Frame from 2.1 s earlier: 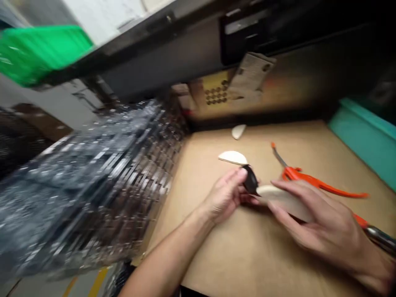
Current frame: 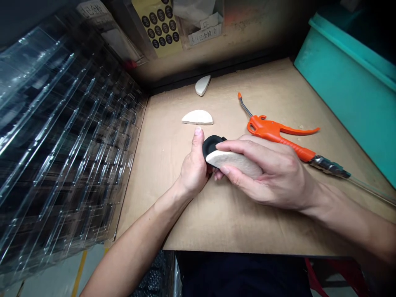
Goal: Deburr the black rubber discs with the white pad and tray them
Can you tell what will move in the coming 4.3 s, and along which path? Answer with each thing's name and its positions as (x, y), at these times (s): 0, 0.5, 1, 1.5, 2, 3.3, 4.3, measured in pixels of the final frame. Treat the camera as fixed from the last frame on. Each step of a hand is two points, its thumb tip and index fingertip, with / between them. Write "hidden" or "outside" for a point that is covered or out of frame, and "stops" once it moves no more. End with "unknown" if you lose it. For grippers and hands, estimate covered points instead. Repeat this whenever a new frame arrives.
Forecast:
black rubber disc: (213, 149) (211, 138) (214, 136) (216, 140) (212, 139) stops
white half-moon pad: (234, 163) (257, 136) (254, 138) (253, 139) (248, 145) (243, 144) (244, 144)
left hand: (198, 127)/(221, 155) (196, 126)/(216, 129) (207, 128)/(210, 119) (210, 132)/(210, 123) (207, 135)/(206, 124) (210, 135)/(210, 124) (207, 133)/(209, 123)
right hand: (229, 165)/(216, 152) (249, 139)/(243, 122) (250, 138)/(243, 123) (250, 140)/(241, 124) (243, 144)/(236, 130) (232, 143)/(230, 132) (234, 145)/(229, 131)

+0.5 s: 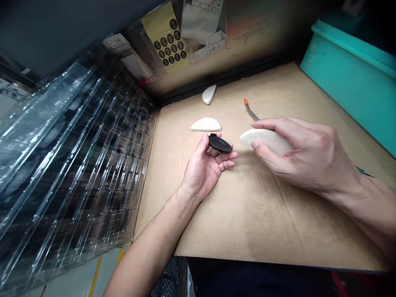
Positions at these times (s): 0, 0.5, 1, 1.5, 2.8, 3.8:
white half-moon pad: (266, 141) (264, 142) (262, 144) (257, 149) (252, 149) (253, 149)
left hand: (206, 134)/(224, 135) (217, 136)/(219, 126) (219, 139)/(218, 130) (217, 142)/(215, 132) (219, 142)/(219, 132) (217, 141)/(218, 130)
right hand: (258, 144)/(251, 129) (259, 144)/(252, 129) (259, 145)/(249, 130) (252, 150)/(245, 136) (242, 149)/(238, 138) (244, 151)/(238, 138)

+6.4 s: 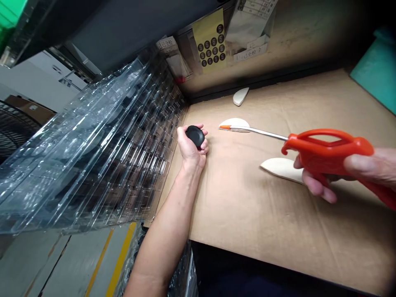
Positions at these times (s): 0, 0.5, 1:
left hand: (188, 125)/(203, 126) (189, 124)/(203, 126) (220, 122)/(218, 121)

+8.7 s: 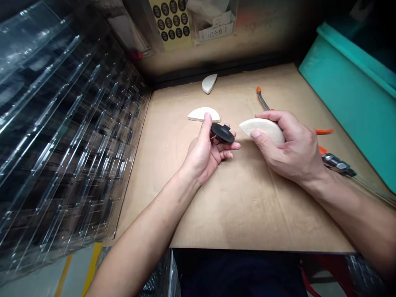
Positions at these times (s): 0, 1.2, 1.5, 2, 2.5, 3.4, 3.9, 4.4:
black rubber disc: (223, 133) (225, 136) (226, 138) (227, 138) (226, 137) (226, 136) (233, 143) (232, 144)
white half-moon pad: (263, 130) (249, 144) (251, 136) (253, 136) (250, 142) (252, 139) stops
left hand: (208, 110)/(232, 126) (217, 113)/(234, 128) (218, 115)/(235, 129) (219, 113)/(237, 129) (218, 112)/(237, 129) (217, 115)/(238, 130) (223, 113)/(235, 151) (223, 118)/(235, 150)
right hand: (254, 134)/(257, 118) (240, 145)/(236, 135) (243, 139)/(243, 128) (243, 139)/(242, 129) (240, 143)/(235, 136) (245, 141)/(243, 127) (247, 140)/(244, 122) (248, 141)/(245, 123)

